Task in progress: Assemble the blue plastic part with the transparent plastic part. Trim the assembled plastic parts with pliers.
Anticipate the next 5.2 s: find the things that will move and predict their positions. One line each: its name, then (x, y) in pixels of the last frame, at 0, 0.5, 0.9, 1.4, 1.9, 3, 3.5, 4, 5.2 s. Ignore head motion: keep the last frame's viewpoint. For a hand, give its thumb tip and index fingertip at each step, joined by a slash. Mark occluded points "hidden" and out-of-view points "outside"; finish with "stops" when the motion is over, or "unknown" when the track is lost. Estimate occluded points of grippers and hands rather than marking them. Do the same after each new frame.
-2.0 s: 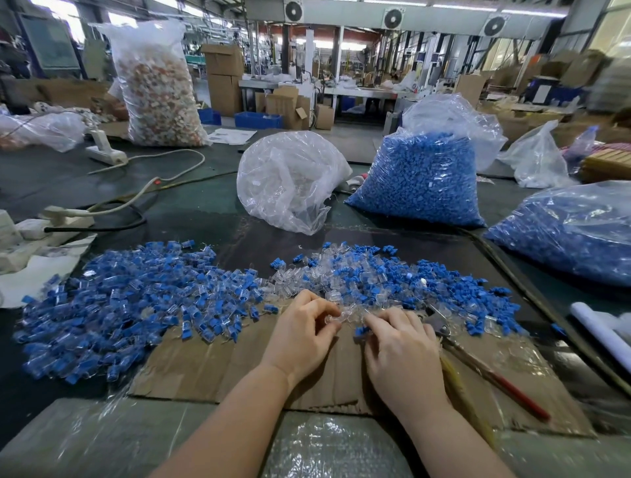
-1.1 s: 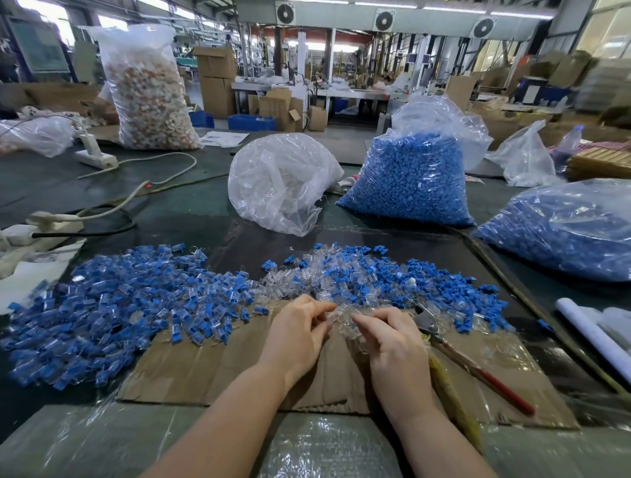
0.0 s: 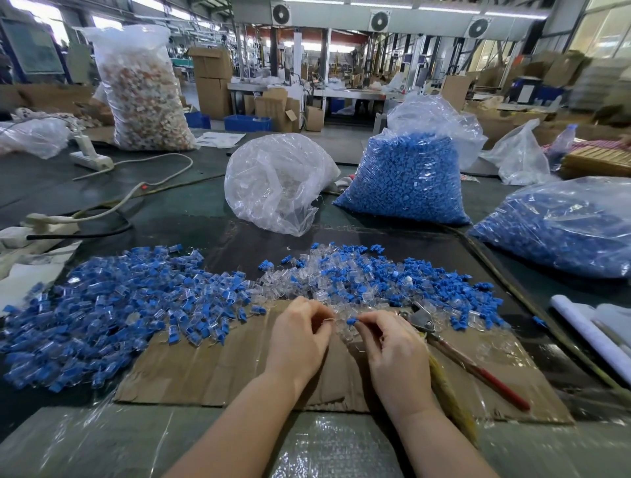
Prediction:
pliers with red and yellow handles: (449, 357) (449, 357) (449, 357) (449, 357) (449, 357) (441, 356) (384, 334) (372, 336) (426, 338)
small blue plastic part: (351, 320) (352, 320) (346, 324) (345, 326) (346, 328) (338, 315) (335, 295) (330, 293) hidden
small transparent plastic part: (332, 319) (341, 324) (340, 324) (340, 326) (342, 328) (333, 313) (330, 295) (326, 294) hidden
left hand: (331, 315)/(334, 312) (343, 328)/(348, 321) (339, 323)/(347, 319) (339, 326)/(345, 322) (341, 329)/(346, 324) (333, 316)/(335, 312) (331, 298)/(332, 293) (323, 296)/(325, 292) (230, 276)/(236, 268)
right hand: (357, 327)/(356, 324) (349, 330)/(360, 343) (347, 333)/(343, 312) (346, 333)/(350, 338) (336, 338)/(340, 323) (415, 360)/(447, 355) (374, 321)/(381, 348) (369, 350)/(369, 350) (404, 335)/(417, 317)

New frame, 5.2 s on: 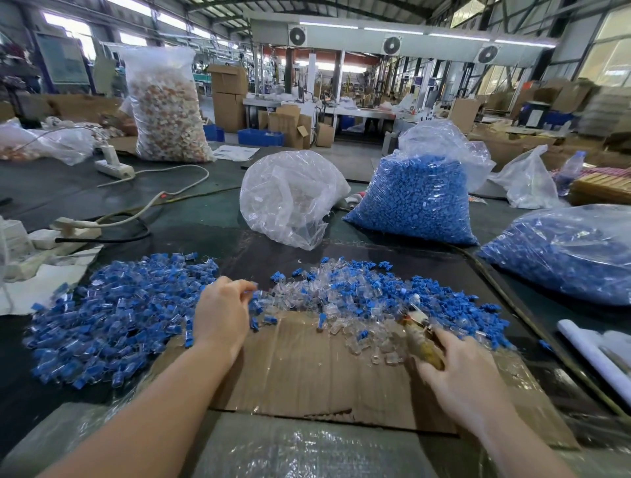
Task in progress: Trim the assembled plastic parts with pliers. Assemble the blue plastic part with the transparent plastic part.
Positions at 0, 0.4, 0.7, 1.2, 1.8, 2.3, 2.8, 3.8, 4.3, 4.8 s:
pliers with red and yellow handles: (435, 355) (438, 367) (449, 372) stops
small blue plastic part: hidden hidden hidden hidden (382, 299) (365, 331) (364, 337) (367, 333) (365, 334) (355, 336)
small transparent plastic part: hidden hidden hidden hidden hidden (358, 343) (357, 343) (355, 342) (351, 335) (346, 329)
left hand: (246, 286)/(251, 279) (306, 305)/(313, 290) (318, 314)/(320, 306) (366, 335)/(367, 318) (361, 333)/(361, 318) (356, 332)/(362, 324) (358, 338)/(363, 329) (357, 339)/(359, 330) (351, 339)/(352, 334) (345, 329)/(354, 324)
right hand: (413, 352)/(425, 334) (408, 354)/(437, 329) (414, 323)/(422, 306) (400, 305)/(407, 305) (383, 302)/(372, 289) (367, 342)/(361, 323) (370, 344)/(364, 342) (375, 338)/(370, 332) (372, 340)/(366, 333) (358, 340)/(361, 346)

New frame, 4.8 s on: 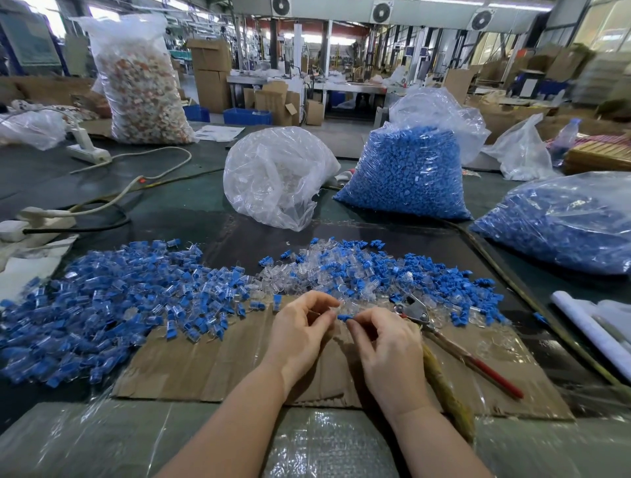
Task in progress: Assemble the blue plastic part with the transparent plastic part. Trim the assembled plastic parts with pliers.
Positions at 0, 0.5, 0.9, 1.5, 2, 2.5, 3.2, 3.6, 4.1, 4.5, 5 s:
pliers with red and yellow handles: (445, 350) (445, 350) (445, 350) (434, 348) (415, 324) (376, 334) (368, 331) (376, 338) (373, 337) (373, 329) (431, 334)
small blue plastic part: (344, 317) (346, 320) (345, 322) (342, 312) (332, 296) (327, 293) (323, 289) (329, 298) (329, 296) hidden hidden
small transparent plastic part: (335, 310) (340, 318) (341, 321) (337, 310) (328, 295) (323, 292) (319, 289) (325, 297) (325, 295) hidden hidden
left hand: (334, 311)/(343, 306) (340, 317)/(348, 311) (340, 320)/(349, 314) (336, 311)/(338, 307) (331, 295)/(332, 293) (322, 292)/(322, 290) (317, 288)/(318, 284) (323, 295)/(322, 292) (323, 295)/(324, 290) (319, 291)/(321, 287) (267, 287)/(274, 277)
right hand: (348, 321)/(351, 328) (343, 326)/(346, 321) (340, 328)/(338, 315) (398, 341)/(440, 309) (399, 316)/(406, 334) (367, 352)/(359, 348) (359, 332)/(358, 339) (363, 331)/(368, 341) (362, 329)/(367, 340) (358, 335)/(358, 340) (417, 331)/(438, 299)

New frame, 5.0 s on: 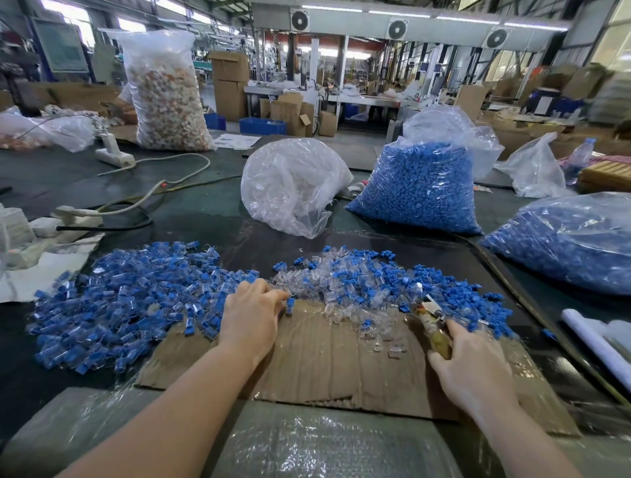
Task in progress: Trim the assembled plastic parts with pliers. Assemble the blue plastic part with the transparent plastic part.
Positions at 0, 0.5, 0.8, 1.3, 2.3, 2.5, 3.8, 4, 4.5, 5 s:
small transparent plastic part: hidden hidden hidden hidden (337, 311) (339, 316) (349, 323) (347, 320) (348, 321) (345, 314)
left hand: (282, 292)/(288, 282) (268, 285)/(272, 270) (352, 320)/(363, 306) (356, 318)/(359, 304) (337, 307)/(342, 297) (334, 310)/(343, 304) (348, 324)/(354, 319) (346, 319)/(351, 314) (347, 319)/(354, 314) (347, 314)/(348, 311)
right hand: (426, 342)/(448, 311) (415, 336)/(442, 312) (421, 308)/(423, 296) (431, 291)/(427, 280) (368, 306)/(367, 309) (366, 320)/(360, 317) (354, 327)/(360, 338) (349, 325)/(353, 324) (348, 328)/(346, 315) (422, 327)/(441, 319)

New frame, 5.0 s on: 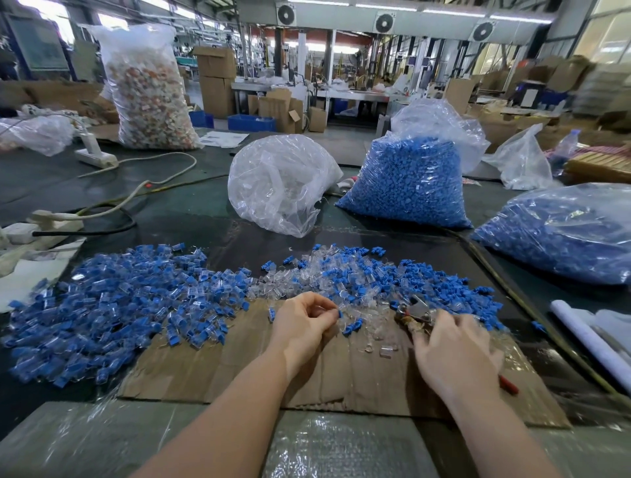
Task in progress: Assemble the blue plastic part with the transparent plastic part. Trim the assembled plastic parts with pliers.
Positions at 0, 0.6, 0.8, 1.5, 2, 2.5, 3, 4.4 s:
pliers with red and yellow handles: (439, 345) (400, 325) (373, 330) (367, 330) (367, 325) (433, 352) (443, 353) (443, 353)
small blue plastic part: (339, 314) (332, 297) (332, 291) (322, 290) hidden hidden hidden hidden
small transparent plastic part: (335, 312) (328, 296) (327, 292) (318, 290) hidden hidden hidden hidden
left hand: (337, 313)/(338, 310) (330, 298)/(331, 295) (327, 295)/(329, 291) (318, 291)/(318, 288) (313, 292)/(316, 288) (251, 287)/(254, 274) (362, 326)/(362, 308) (330, 307)/(331, 303)
right hand: (413, 323)/(431, 314) (387, 316)/(395, 338) (362, 318)/(364, 339) (359, 336)/(356, 340) (351, 329)/(353, 335) (411, 346)/(438, 307) (410, 307)/(413, 291) (357, 312)/(353, 301)

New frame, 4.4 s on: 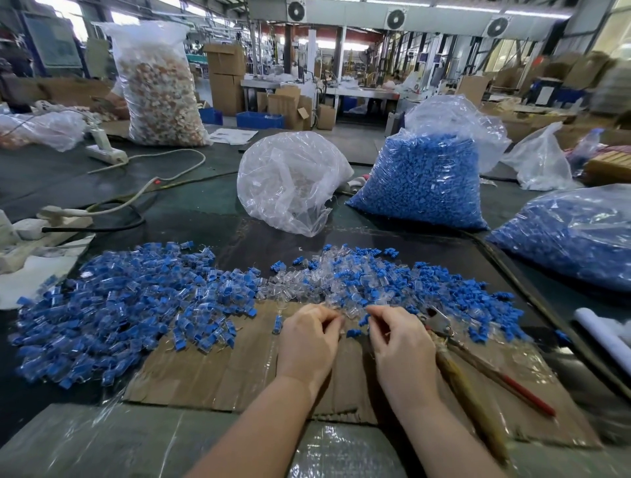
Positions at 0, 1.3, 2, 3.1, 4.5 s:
pliers with red and yellow handles: (467, 366) (467, 366) (467, 366) (405, 337) (408, 328)
small blue plastic part: (364, 319) (352, 324) (354, 326) (342, 303) hidden
small transparent plastic part: (341, 315) (347, 323) (349, 325) (338, 302) hidden
left hand: (341, 312)/(343, 308) (344, 322)/(350, 320) (350, 325)/(351, 321) (341, 302)/(339, 301) (272, 283)/(277, 282)
right hand: (370, 317)/(366, 306) (352, 332)/(353, 321) (351, 330)/(348, 317) (385, 318)/(396, 347) (388, 328)/(392, 321)

